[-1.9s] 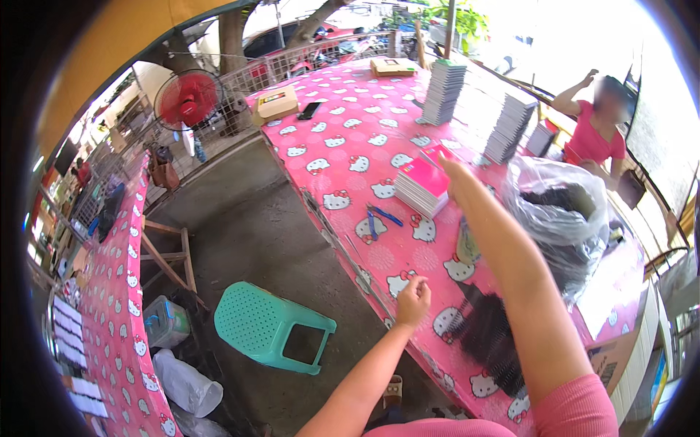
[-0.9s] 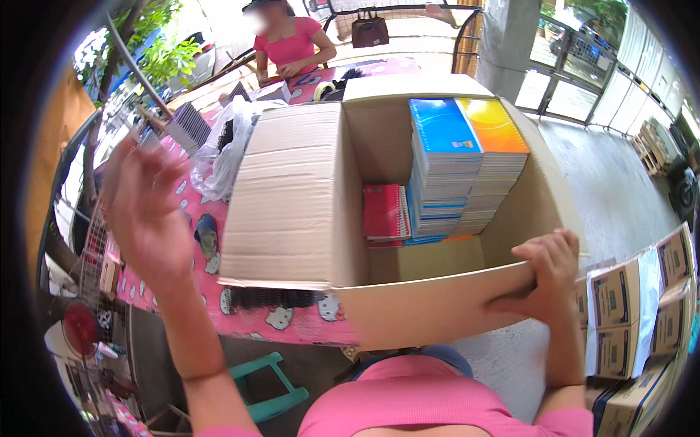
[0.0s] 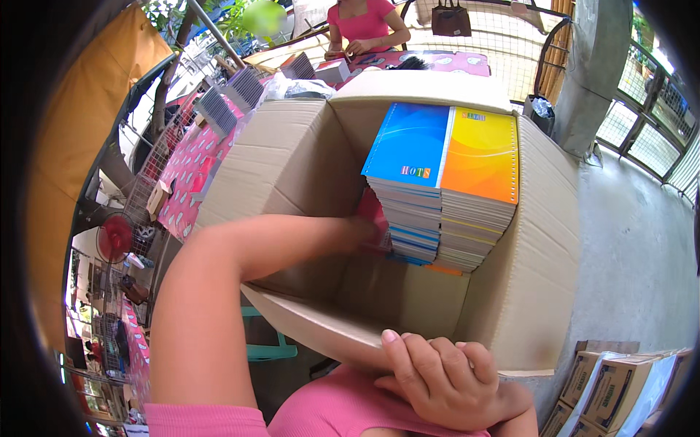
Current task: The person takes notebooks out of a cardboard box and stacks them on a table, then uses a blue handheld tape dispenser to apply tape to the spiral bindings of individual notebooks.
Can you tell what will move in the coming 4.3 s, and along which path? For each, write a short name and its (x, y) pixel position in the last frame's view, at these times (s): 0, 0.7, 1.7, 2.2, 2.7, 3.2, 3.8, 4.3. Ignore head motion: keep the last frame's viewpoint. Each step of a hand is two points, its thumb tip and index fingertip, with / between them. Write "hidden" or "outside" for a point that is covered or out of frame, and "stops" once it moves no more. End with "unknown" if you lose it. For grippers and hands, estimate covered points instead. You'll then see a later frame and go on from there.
bunch of pink notebooks: (373, 215) (374, 218) (372, 224) (376, 225) (368, 218) (348, 230) (126, 294) (138, 356)
left hand: (383, 224)/(368, 227) (399, 229)/(379, 232) (374, 219)/(383, 220) (390, 230)/(387, 218) (382, 209)/(385, 211) (342, 213)/(341, 219) (131, 289)/(160, 259) (162, 354)/(172, 339)
right hand: (384, 372)/(396, 335) (380, 368)/(395, 335) (376, 368)/(385, 339) (393, 364)/(381, 343) (395, 363)/(383, 341) (380, 365)/(391, 335) (420, 371)/(459, 323) unknown

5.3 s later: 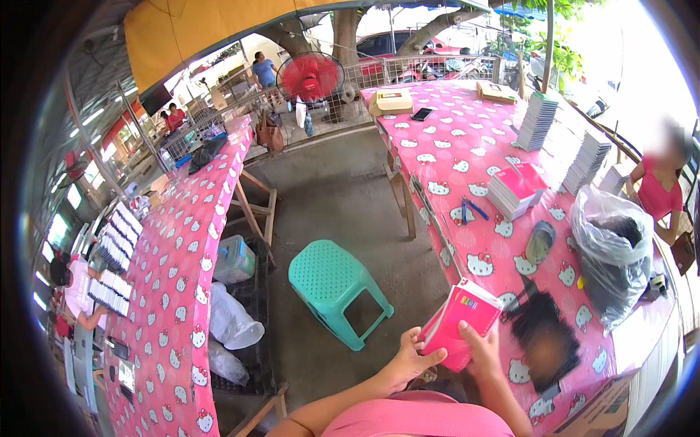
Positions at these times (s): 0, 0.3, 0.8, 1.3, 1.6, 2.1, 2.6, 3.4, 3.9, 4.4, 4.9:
bunch of pink notebooks: (462, 322) (492, 256) (491, 250) (496, 242) (493, 240) (492, 235) (493, 237) (493, 237) (492, 236) (495, 222) (474, 150)
left hand: (445, 346)/(420, 330) (442, 314)/(434, 305) (426, 228)/(418, 226) (451, 190)/(431, 180) (446, 188)/(427, 178) unknown
right hand: (462, 322)/(478, 302) (491, 275)/(508, 238) (492, 272)/(506, 246) (487, 271)/(511, 244) (485, 269)/(506, 246) (481, 262)/(502, 242) (485, 266)/(505, 242) (485, 267)/(506, 243) (482, 267)/(504, 244) (483, 251)/(511, 237) (464, 183)/(491, 166)

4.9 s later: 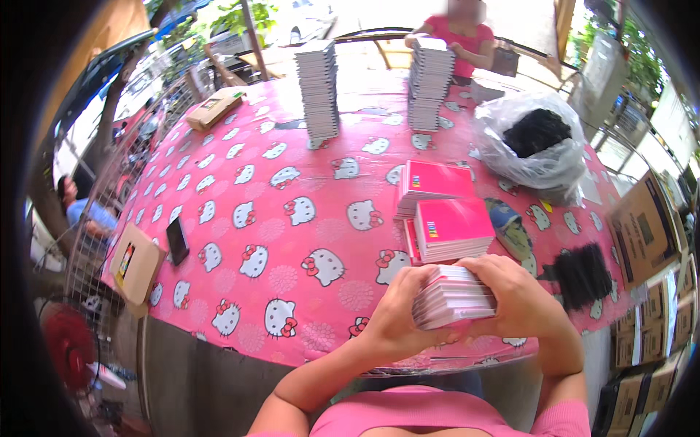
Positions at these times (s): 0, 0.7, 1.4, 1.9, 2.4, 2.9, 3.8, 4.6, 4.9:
bunch of pink notebooks: (453, 296) (459, 206) (456, 210) (429, 261) (442, 256) hidden hidden hidden hidden
stack of pink notebooks: (453, 228) (453, 228) (455, 239) (429, 279) (449, 277) stops
pink notebook: hidden hidden hidden hidden hidden (431, 250) (445, 251) (465, 253) (448, 254)
blue-handled pliers: (430, 311) (430, 311) (430, 311) (430, 311) (452, 320) (481, 315) stops
left hand: (457, 331)/(435, 264) (449, 208)/(396, 200) (405, 205)/(429, 209) (362, 247)/(383, 246) (428, 217)/(423, 175) (333, 223)/(348, 211) (422, 245)/(418, 197) (457, 249)/(464, 240) (446, 252)/(450, 238)
right hand: (465, 338)/(463, 264) (490, 190)/(483, 209) (478, 224)/(463, 224) (460, 283)/(457, 272) (441, 345)/(466, 309) (461, 249)/(467, 241) (458, 248)/(475, 230) (552, 263)/(556, 261) (563, 259)/(566, 257)

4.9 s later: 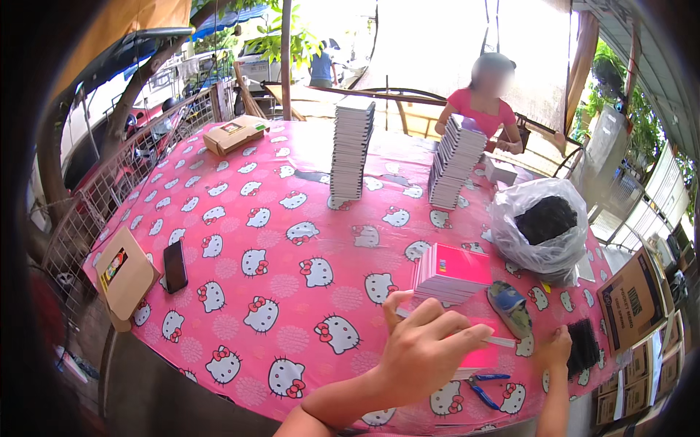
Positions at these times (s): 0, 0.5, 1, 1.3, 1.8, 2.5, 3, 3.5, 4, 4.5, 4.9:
pink notebook: (481, 342) (471, 341) (468, 344) (468, 352) (466, 345) (453, 338) (464, 330) (477, 337) (461, 337) (466, 340) (471, 337)
blue slipper: (510, 308) (510, 308) (510, 308) (510, 308) (510, 308) (510, 308) (510, 308) (510, 308) (510, 308) (554, 263) (546, 314)
black spiral coil: hidden hidden hidden hidden hidden hidden (531, 329) (519, 329) (508, 339) (528, 350) (526, 343)
left hand: (479, 340)/(486, 329) (468, 339)/(475, 328) (465, 342)/(475, 330) (471, 356)/(479, 339) (477, 351)/(486, 333) (459, 340)/(468, 324) (490, 334)/(490, 323) (487, 335)/(493, 322) (477, 338)/(482, 325) (484, 339)/(485, 326) (491, 337)/(485, 328)
right hand: (554, 333)/(557, 330) (549, 352)/(555, 347) (559, 346)/(561, 341) (560, 342)/(563, 338) (528, 378)/(532, 375) (529, 377)/(532, 374) (522, 335)/(525, 317) (517, 330)/(520, 316) (519, 327)/(522, 319) (545, 295)/(556, 277) (524, 319)/(523, 301)

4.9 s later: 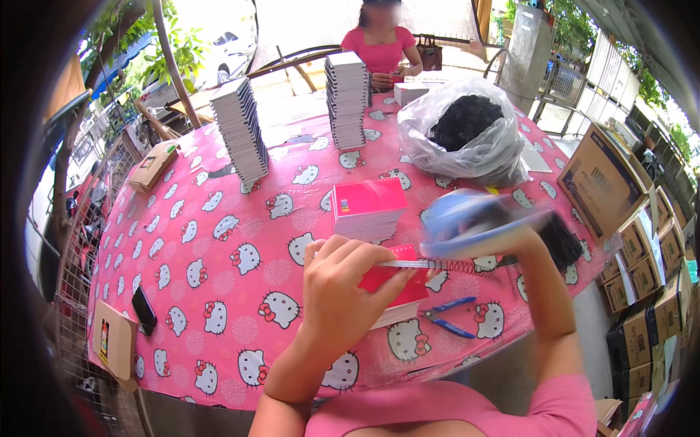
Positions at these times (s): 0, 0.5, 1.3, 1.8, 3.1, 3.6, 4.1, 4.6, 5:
pink notebook: (383, 275) (374, 278) (389, 279) (365, 274) (285, 292) stops
pink notebook: hidden hidden hidden hidden (367, 282) (391, 274) (382, 263) (373, 273) (379, 269)
blue slipper: (476, 224) (403, 206) (460, 227) (459, 236) stops
blue-handled pliers: (444, 314) (444, 314) (444, 314) (465, 310) (474, 309) stops
black spiral coil: (451, 265) (410, 264) (410, 267) (394, 277) (267, 288) stops
left hand: (400, 271)/(384, 263) (359, 266)/(337, 229) (343, 260)/(335, 254) (380, 314)/(383, 298) (264, 312)/(244, 297) (348, 289)/(334, 252) (354, 283)/(332, 232) (385, 269)/(382, 250) (399, 264)/(390, 249)
right hand: (453, 236)/(445, 216) (431, 215)/(415, 191) (467, 258)/(479, 237) (450, 322)/(463, 294) (421, 262)/(426, 248) (415, 263)/(414, 247) (399, 274)/(415, 250) (468, 239)/(475, 223) (502, 238)/(497, 227)

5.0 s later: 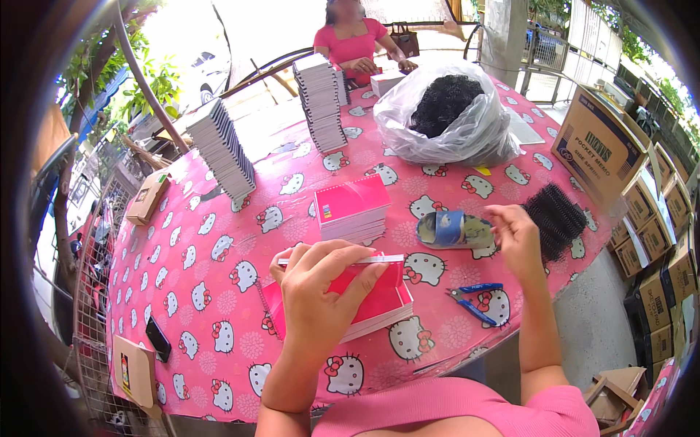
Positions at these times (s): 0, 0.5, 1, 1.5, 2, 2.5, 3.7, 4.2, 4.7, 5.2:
pink notebook: (361, 273) (360, 277) (354, 278) (360, 284) (359, 278) (371, 279) (361, 284) (374, 305) (371, 309) (381, 322)
blue slipper: (454, 229) (454, 229) (454, 229) (449, 228) (442, 224) (407, 200) (454, 212) (481, 233) stops
black spiral coil: (494, 227) (439, 253) (403, 264) (462, 277) (458, 266) (404, 256) (367, 270) (386, 306) (377, 309) (389, 323)
left hand: (377, 267)/(365, 253) (377, 271)/(365, 259) (376, 272)/(364, 259) (368, 280)/(357, 264) (383, 274)/(368, 262) (360, 270)/(340, 250) (315, 286)/(302, 271) (360, 308)/(357, 299) (367, 316)/(364, 303) (375, 320)/(375, 310)
right hand: (495, 220)/(488, 209) (420, 267)/(417, 254) (397, 272)/(405, 250) (459, 238)/(469, 215) (437, 220)/(439, 197) (433, 207)/(421, 192) (473, 237)/(478, 213) (393, 330)/(400, 288) (383, 328)/(380, 295) (384, 334)/(386, 309)

